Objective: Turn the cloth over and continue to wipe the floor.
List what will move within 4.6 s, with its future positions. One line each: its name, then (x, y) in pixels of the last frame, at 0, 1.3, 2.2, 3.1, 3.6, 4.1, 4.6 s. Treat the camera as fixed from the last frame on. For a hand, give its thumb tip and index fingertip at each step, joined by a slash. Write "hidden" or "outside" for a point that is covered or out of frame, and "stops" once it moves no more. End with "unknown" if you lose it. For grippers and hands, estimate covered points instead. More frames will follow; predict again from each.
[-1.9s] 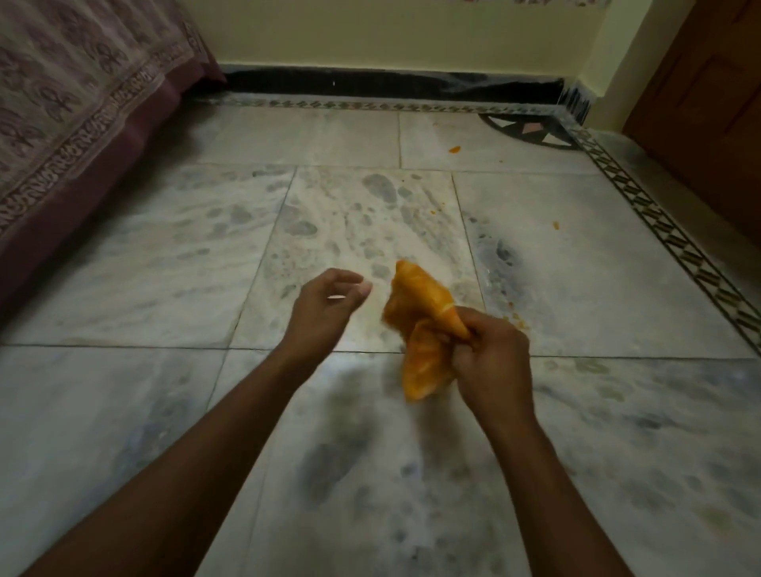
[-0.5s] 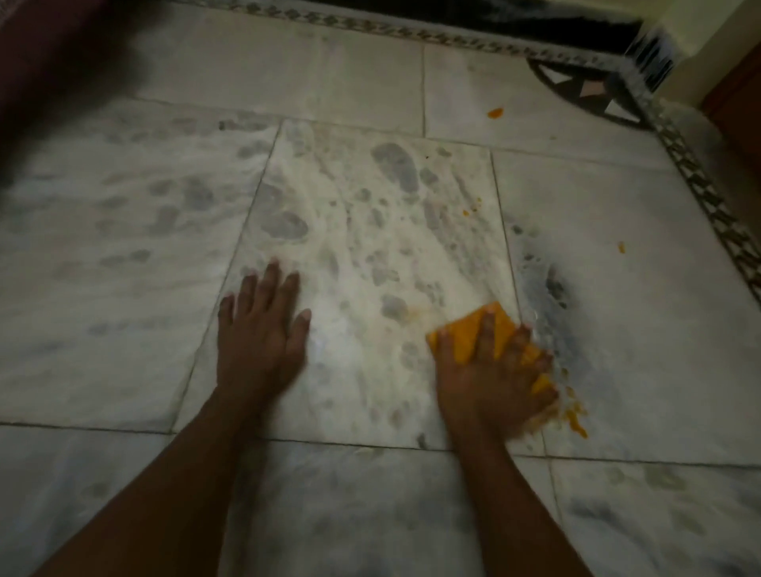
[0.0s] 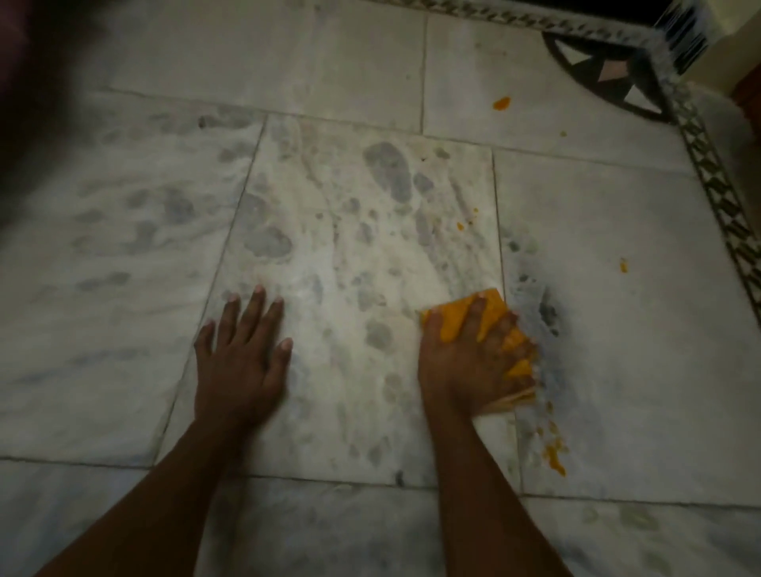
orange cloth: (482, 347) (466, 252) (397, 191) (408, 125) (421, 134) (435, 146) (417, 144)
left hand: (286, 345)/(277, 302) (304, 246)/(288, 212) (320, 169)/(312, 148) stops
right hand: (430, 319)/(479, 303) (430, 266)/(456, 231) (372, 204)/(380, 173) (375, 124)/(392, 110) (388, 144)/(397, 126) (402, 146)/(416, 131) (384, 155)/(392, 134)

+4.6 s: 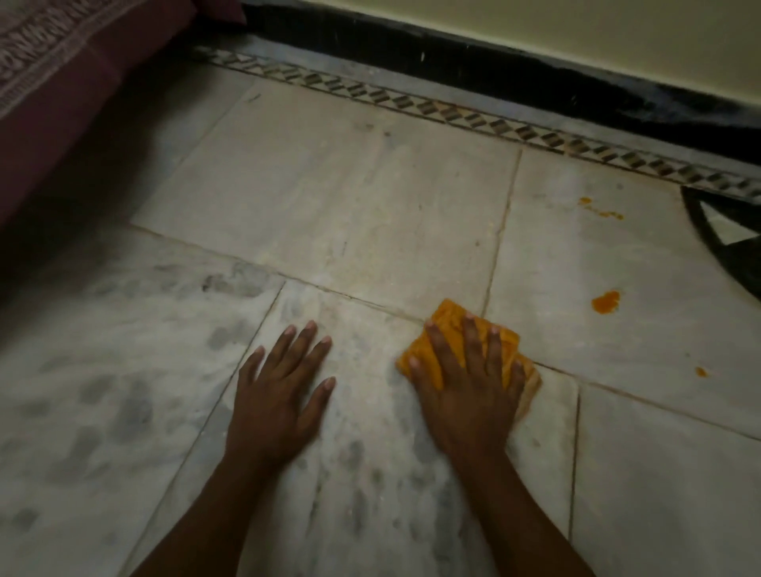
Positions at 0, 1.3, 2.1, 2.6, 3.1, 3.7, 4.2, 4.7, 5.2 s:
orange cloth: (467, 358) (499, 271) (511, 288) (602, 335) (644, 278) (633, 207) (715, 252) (575, 252) (698, 300)
left hand: (327, 383)/(326, 339) (359, 272)/(341, 241) (357, 272)/(339, 245) (421, 296)/(415, 269) (493, 257)/(485, 231) (487, 256)/(481, 229) (489, 256)/(483, 230) (492, 254)/(484, 228) (496, 253)/(486, 225)
right hand: (418, 366)/(437, 330) (464, 287)/(476, 259) (469, 306)/(480, 281) (558, 346)/(562, 312) (605, 268)/(641, 249) (594, 180)/(631, 177) (683, 234)/(704, 234) (547, 276)/(546, 249) (660, 263)/(675, 263)

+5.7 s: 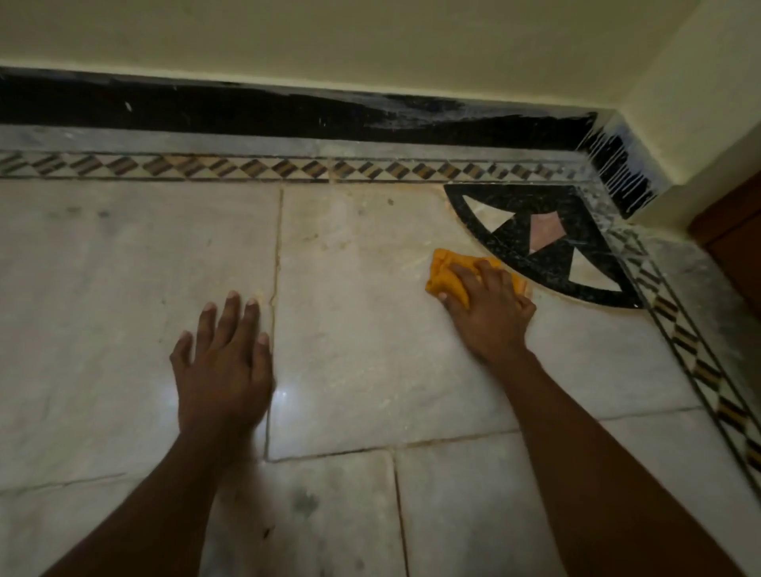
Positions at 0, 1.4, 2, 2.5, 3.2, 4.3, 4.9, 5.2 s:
orange cloth: (476, 282) (513, 443) (440, 535) outside outside outside outside outside
left hand: (262, 339)/(250, 302) outside/(295, 555) outside/(294, 548) outside/(298, 551) outside outside outside outside
right hand: (444, 296)/(454, 269) (452, 441)/(474, 402) (389, 576)/(400, 517) outside outside outside outside outside

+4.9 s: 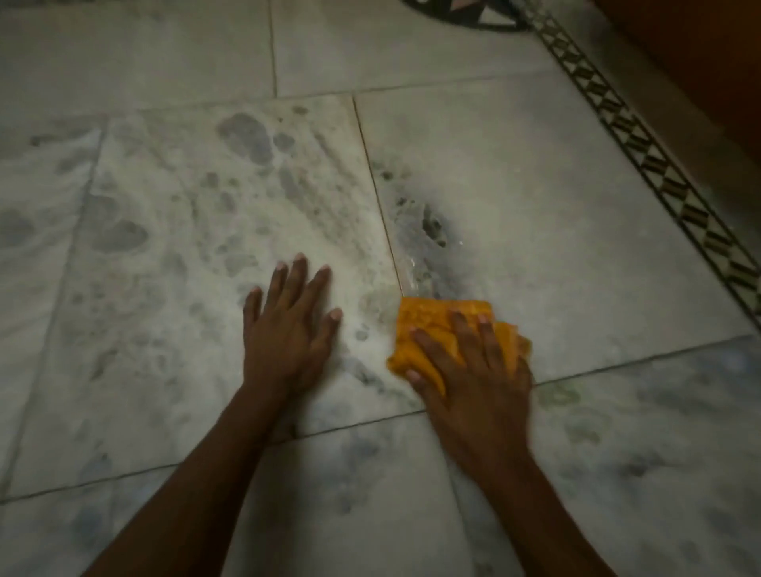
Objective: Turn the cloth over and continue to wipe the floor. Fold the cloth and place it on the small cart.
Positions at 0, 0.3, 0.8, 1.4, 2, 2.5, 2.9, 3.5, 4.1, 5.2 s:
orange cloth: (455, 345) (472, 299) (449, 363) (530, 529) (656, 456) (643, 409) (606, 426) (577, 429) (585, 359) hidden
left hand: (337, 311)/(324, 269) (335, 314)/(323, 269) (330, 447)/(319, 384) (326, 452)/(305, 386) (406, 485)/(371, 418) (405, 479)/(370, 416) (406, 481)/(372, 418) (423, 403)/(397, 361) (424, 387)/(402, 343) unknown
right hand: (417, 375)/(424, 337) (421, 311)/(434, 285) (404, 393)/(411, 355) outside/(488, 511) (591, 450)/(610, 407) (575, 407)/(592, 369) (578, 478)/(556, 396) (543, 481)/(525, 424) (536, 375)/(546, 339) unknown

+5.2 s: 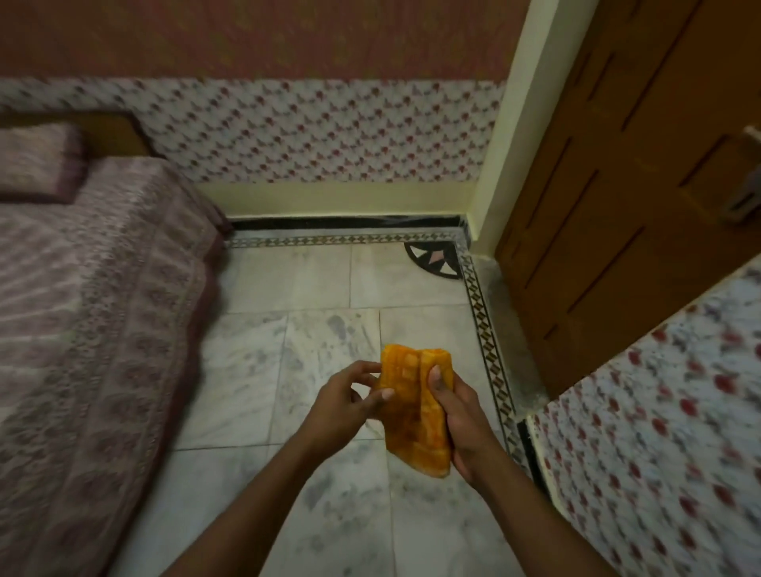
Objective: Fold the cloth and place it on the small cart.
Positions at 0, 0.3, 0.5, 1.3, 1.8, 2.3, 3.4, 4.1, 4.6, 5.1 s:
orange cloth: (417, 407) (367, 426) (307, 425) (114, 356) (73, 359) (77, 448) outside outside outside outside
left hand: (393, 386)/(386, 368) (347, 389)/(334, 378) (303, 391)/(273, 347) (109, 434)/(118, 440) outside/(111, 332) (29, 405)/(64, 375) outside outside outside outside
right hand: (431, 368)/(412, 364) (379, 383)/(367, 369) (318, 384)/(318, 363) (195, 313)/(141, 356) (33, 288)/(74, 207) (92, 387)/(183, 284) (74, 547)/(52, 536) outside outside outside

